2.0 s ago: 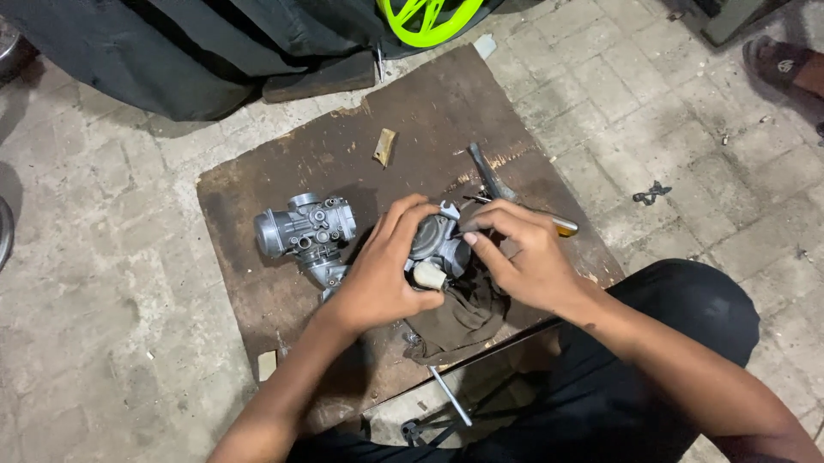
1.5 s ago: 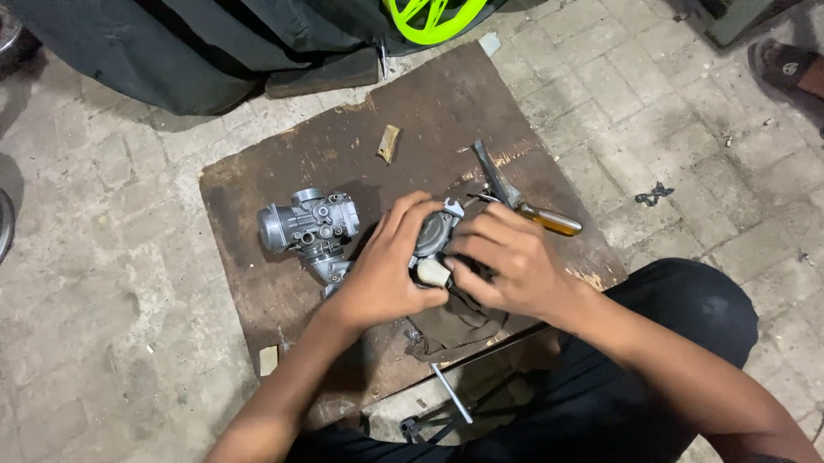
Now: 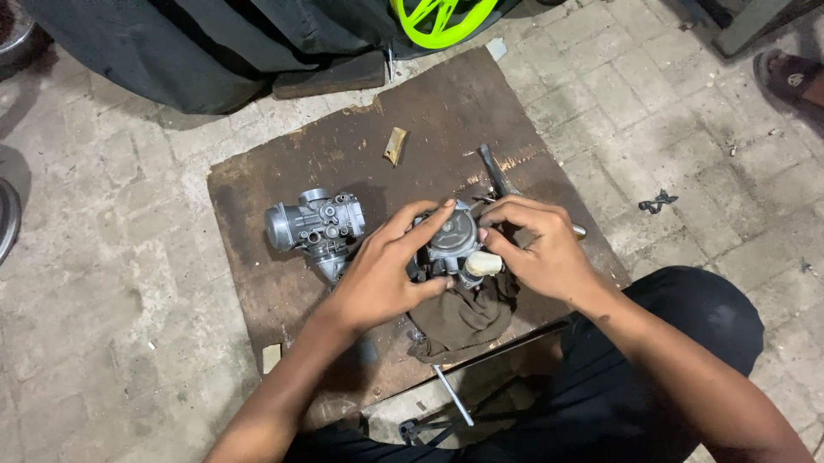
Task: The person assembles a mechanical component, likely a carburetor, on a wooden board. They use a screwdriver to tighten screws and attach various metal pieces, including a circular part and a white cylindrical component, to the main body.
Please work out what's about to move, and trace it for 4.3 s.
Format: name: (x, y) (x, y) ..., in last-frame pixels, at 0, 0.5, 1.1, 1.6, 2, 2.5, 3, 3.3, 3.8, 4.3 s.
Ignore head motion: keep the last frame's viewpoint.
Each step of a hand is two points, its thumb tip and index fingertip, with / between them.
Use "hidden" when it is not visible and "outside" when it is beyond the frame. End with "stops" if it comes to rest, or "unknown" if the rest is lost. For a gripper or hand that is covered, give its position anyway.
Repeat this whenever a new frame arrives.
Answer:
silver carburetor with white cap: (448, 250) (452, 259) (441, 274) (423, 233) (413, 223) (425, 216) (436, 217) stops
small gray sandpaper piece: (479, 231) (479, 232) (472, 245) (494, 237) (475, 239) (458, 221) (462, 223) stops
left hand: (442, 288)/(452, 204) (450, 290)/(450, 219) (456, 313)/(459, 232) (449, 256)/(412, 209) (440, 242)/(396, 197) (443, 242)/(411, 188) (448, 245)/(424, 186) stops
right hand: (486, 228)/(482, 232) (486, 226)/(481, 234) (478, 243)/(474, 250) (503, 241)/(503, 234) (485, 239)/(477, 233) (465, 223)/(463, 218) (466, 227)/(467, 226) (466, 225)/(466, 227) (464, 226)/(464, 226) (461, 231)/(464, 229)

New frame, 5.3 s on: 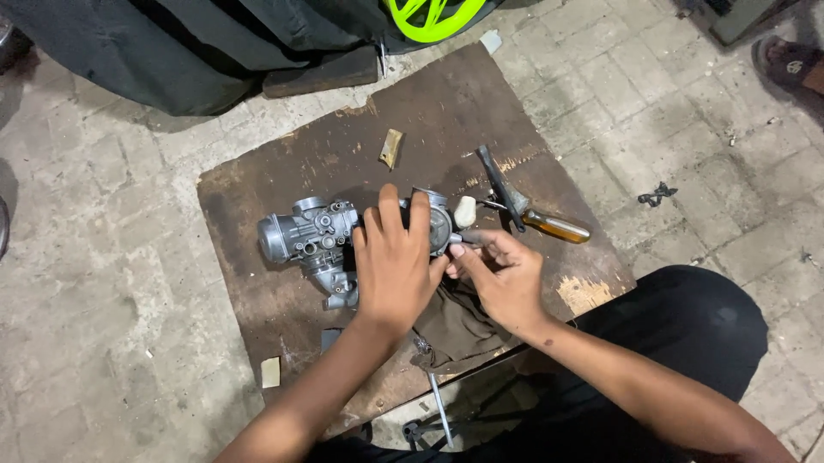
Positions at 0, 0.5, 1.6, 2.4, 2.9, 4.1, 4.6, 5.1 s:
silver carburetor with white cap: (434, 230) (432, 231) (452, 303) (454, 303) (469, 320) (478, 322) stops
small gray sandpaper piece: (456, 239) (453, 239) (476, 245) (446, 253) (457, 273) hidden hidden hidden
left hand: (440, 258)/(418, 197) (440, 256)/(415, 198) (447, 287)/(425, 241) (442, 272)/(422, 237) (459, 301)/(431, 259) (469, 304)/(437, 271) (476, 305)/(438, 272) (475, 308)/(438, 269)
right hand: (453, 246)/(456, 236) (455, 237)/(460, 235) (475, 243)/(480, 240) (447, 249)/(449, 245) (456, 276)/(461, 271) (463, 269)/(468, 269) (465, 264)/(475, 269) (464, 271)/(471, 270)

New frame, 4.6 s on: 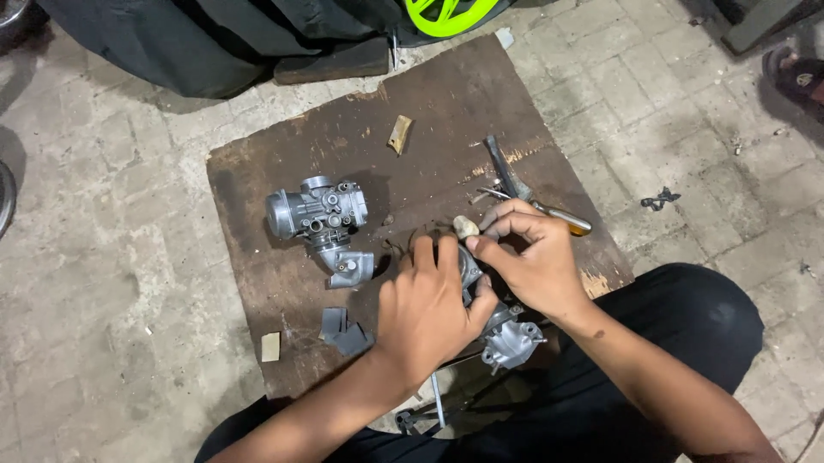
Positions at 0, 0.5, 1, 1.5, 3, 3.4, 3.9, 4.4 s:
silver carburetor with white cap: (487, 298) (488, 299) (484, 298) (484, 299) (456, 279) (438, 276) (445, 269) (448, 268)
small gray sandpaper piece: hidden hidden (474, 254) hidden (466, 240) (468, 275) (463, 276) (450, 281)
left hand: (481, 284)/(446, 251) (480, 287)/(446, 249) (474, 286)/(442, 252) (476, 290)/(442, 249) (438, 267)/(442, 226) (422, 272)/(442, 231) (428, 268)/(436, 223) (435, 300)/(434, 222)
right hand: (473, 244)/(482, 249) (472, 251)/(479, 250) (479, 257)/(476, 252) (471, 262)/(477, 256) (470, 236)/(474, 235) (475, 273)/(477, 272) (464, 279)/(467, 277) (454, 283)/(477, 281)

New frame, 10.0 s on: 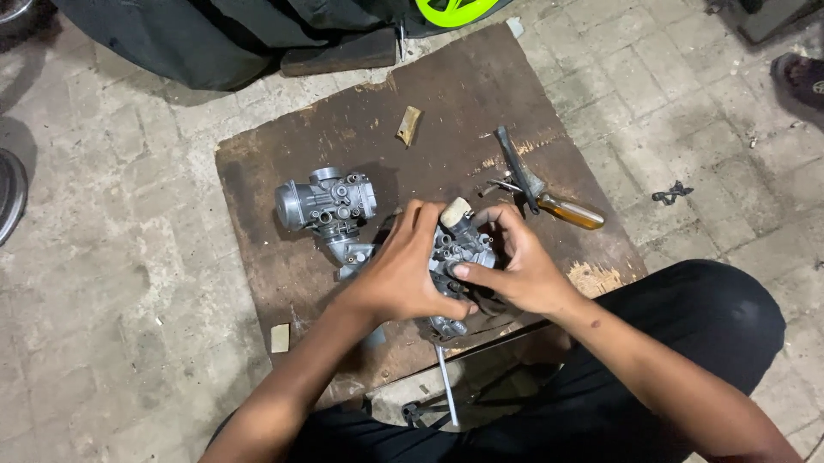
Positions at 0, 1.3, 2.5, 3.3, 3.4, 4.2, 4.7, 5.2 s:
small gray sandpaper piece: (453, 270) (455, 267) (456, 272) (460, 269) (461, 269) (496, 233) (503, 239) (500, 241)
right hand: (452, 277)/(470, 228) (451, 275)/(470, 235) (451, 284)/(472, 238) (457, 270)/(498, 249) (458, 271)/(476, 257) (497, 234)/(501, 231) (500, 245)/(500, 229) (496, 251)/(492, 233)

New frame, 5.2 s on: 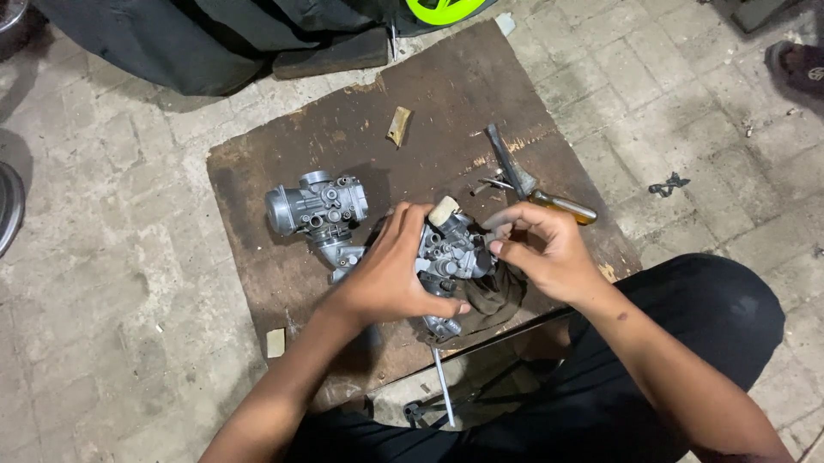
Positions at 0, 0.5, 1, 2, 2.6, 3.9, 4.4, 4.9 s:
small gray sandpaper piece: (493, 238) (515, 234) hidden hidden hidden hidden hidden hidden
brown rag: (492, 297) (492, 297) (492, 297) (484, 281) (476, 303) (489, 291) stops
silver metal rod tool: (443, 387) (443, 387) (443, 387) (443, 387) (443, 387) (586, 242) (533, 202) (477, 221)
left hand: (453, 306)/(434, 210) (455, 293)/(427, 203) (454, 290)/(427, 202) (454, 291)/(429, 203) (453, 289)/(428, 203) (456, 281)/(426, 196) (458, 288)/(428, 195) (456, 285)/(426, 185)
right hand: (489, 249)/(485, 231) (518, 235)/(509, 229) (506, 323)/(491, 286) (508, 272)/(506, 263) (490, 319)/(490, 306) (572, 228)/(581, 234) (521, 213)/(530, 186) (466, 364)/(453, 332)

